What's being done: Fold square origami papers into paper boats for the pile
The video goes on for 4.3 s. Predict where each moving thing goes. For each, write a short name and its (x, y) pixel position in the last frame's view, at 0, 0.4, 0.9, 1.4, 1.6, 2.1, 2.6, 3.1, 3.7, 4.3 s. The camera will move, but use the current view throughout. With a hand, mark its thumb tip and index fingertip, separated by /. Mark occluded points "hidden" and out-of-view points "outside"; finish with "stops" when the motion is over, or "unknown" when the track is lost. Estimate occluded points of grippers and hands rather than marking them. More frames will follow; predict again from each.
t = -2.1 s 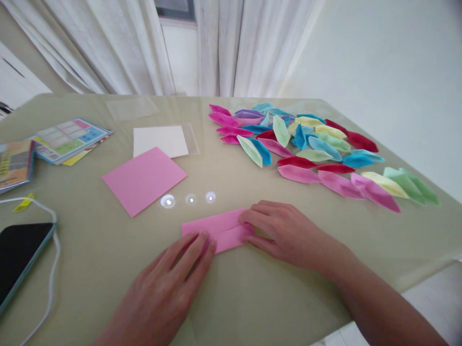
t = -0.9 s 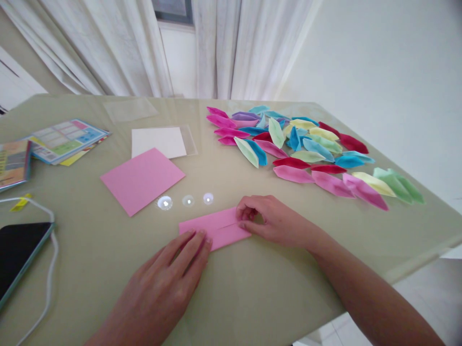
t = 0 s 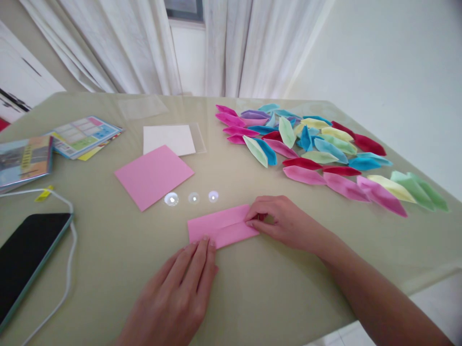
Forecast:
left hand: (197, 279)/(216, 251) (194, 277)/(216, 253) (185, 271)/(216, 247) (187, 270)/(214, 250) (189, 265)/(218, 242) (192, 264)/(223, 242) (218, 279)/(224, 243) (201, 274)/(208, 259) (205, 253)/(215, 244) (202, 234)/(206, 220)
right hand: (249, 221)/(247, 226) (249, 221)/(247, 226) (249, 221)/(246, 226) (249, 221)/(248, 226) (249, 221)/(249, 224) (248, 221)/(249, 222) (247, 255)/(245, 253) (264, 250)/(261, 254) (242, 247)/(241, 242) (237, 221)/(237, 215)

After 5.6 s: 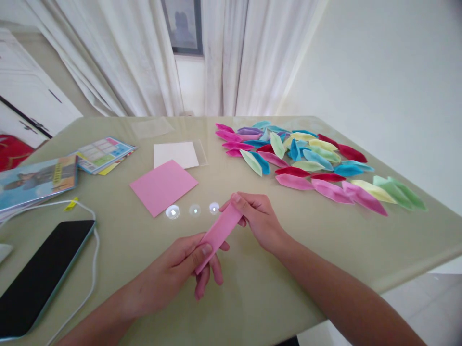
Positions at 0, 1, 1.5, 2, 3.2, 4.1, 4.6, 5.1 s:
pink origami sheet with creases: (219, 234) (218, 222) (209, 219) (204, 224) (207, 209) stops
left hand: (216, 243)/(229, 252) (200, 219)/(207, 216) (206, 227)/(204, 211) (200, 219)/(198, 202) (204, 246)/(215, 246) (207, 247)/(216, 243) stops
right hand: (231, 196)/(219, 214) (233, 207)/(223, 190) (219, 214)/(227, 190) (210, 248)/(209, 234) (218, 229)/(222, 227) (218, 228)/(222, 224) (220, 225)/(220, 224) (227, 221)/(229, 212)

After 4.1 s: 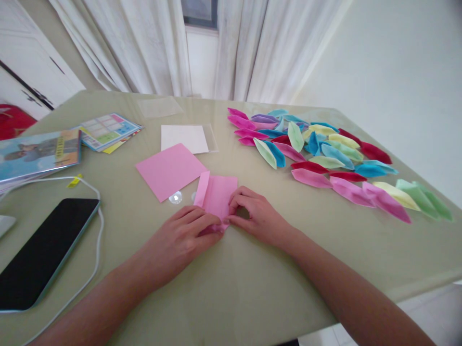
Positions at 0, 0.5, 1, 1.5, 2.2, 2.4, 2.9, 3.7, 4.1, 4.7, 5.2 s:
pink origami sheet with creases: (217, 199) (216, 199) (217, 199) (226, 200) (215, 198) (214, 198) (214, 198) (212, 199) stops
left hand: (215, 238)/(225, 234) (214, 235)/(224, 234) (214, 235)/(225, 234) (196, 214)/(211, 213) (215, 224)/(217, 221) (216, 226)/(218, 225) (213, 224)/(216, 223) (215, 240)/(220, 225) stops
right hand: (227, 219)/(232, 216) (230, 216)/(229, 215) (236, 212)/(238, 204) (250, 205)/(234, 205) (227, 225)/(226, 225) (224, 226)/(224, 226) (233, 228)/(223, 229) (232, 231)/(227, 232) (231, 232)/(226, 232) (232, 231)/(226, 232) (229, 242)/(229, 235)

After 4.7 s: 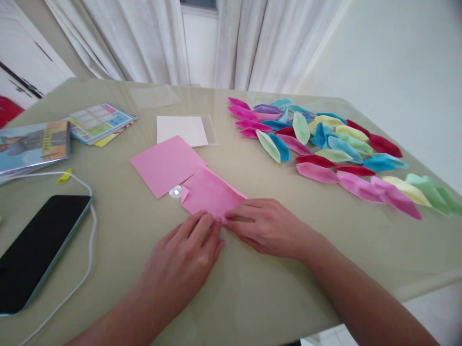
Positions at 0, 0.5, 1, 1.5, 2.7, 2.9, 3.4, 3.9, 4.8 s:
left hand: (218, 236)/(220, 223) (217, 236)/(220, 222) (215, 238)/(218, 226) (213, 238)/(211, 232) (197, 233)/(231, 226) (193, 235)/(230, 233) (199, 234)/(232, 235) stops
right hand: (233, 229)/(227, 229) (230, 240)/(231, 233) (228, 244)/(226, 231) (229, 240)/(229, 233) (241, 228)/(236, 228) (238, 226)/(239, 226) (229, 220)/(233, 219) stops

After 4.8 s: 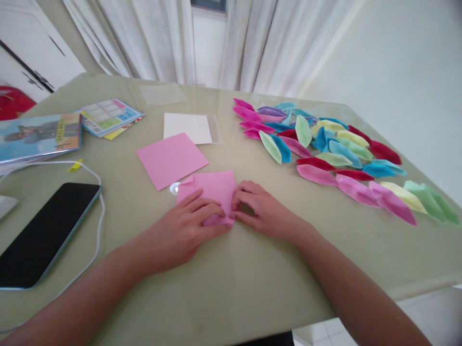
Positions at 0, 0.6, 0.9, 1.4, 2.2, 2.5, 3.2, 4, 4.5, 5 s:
pink origami sheet with creases: (209, 197) (209, 196) (210, 196) (214, 197) (220, 188) (221, 192) stops
left hand: (202, 228)/(232, 227) (205, 231)/(233, 227) (205, 232)/(233, 227) (205, 230)/(224, 233) (203, 209)/(216, 206) (214, 223)/(218, 223) (216, 219)/(216, 218) (211, 229)/(218, 225) (218, 230)/(218, 226) (218, 232)/(217, 228)
right hand: (231, 214)/(235, 213) (233, 213)/(238, 205) (238, 209)/(242, 201) (248, 194)/(247, 191) (244, 206)/(244, 206) (228, 230)/(230, 224) (233, 224)/(229, 222) (232, 229)/(227, 230) (230, 226)/(226, 228) (234, 235)/(232, 234)

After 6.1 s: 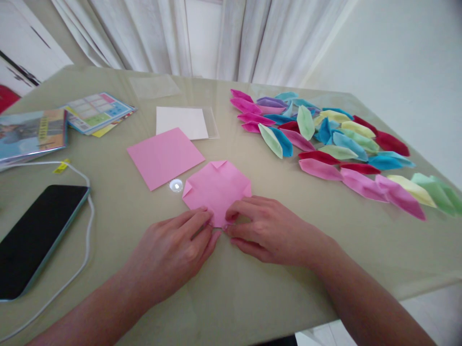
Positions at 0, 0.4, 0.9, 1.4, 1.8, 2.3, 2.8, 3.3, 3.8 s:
pink origami sheet with creases: (217, 193) (215, 195) (214, 189) (214, 189) (216, 180) (221, 168) (214, 164) (215, 171) (215, 178)
left hand: (214, 230)/(212, 231) (201, 213)/(191, 225) (187, 195)/(183, 186) (195, 199)/(185, 181) (196, 187)/(183, 180) (192, 183)/(171, 184) (197, 188)/(192, 180) (199, 189)/(191, 191) (199, 190)/(195, 182)
right hand: (232, 240)/(233, 238) (231, 236)/(233, 235) (232, 217)/(239, 215) (230, 216)/(233, 213) (236, 204)/(235, 206) (246, 191)/(241, 188) (238, 191)/(242, 191) (240, 187)/(255, 185) (241, 184)/(260, 181)

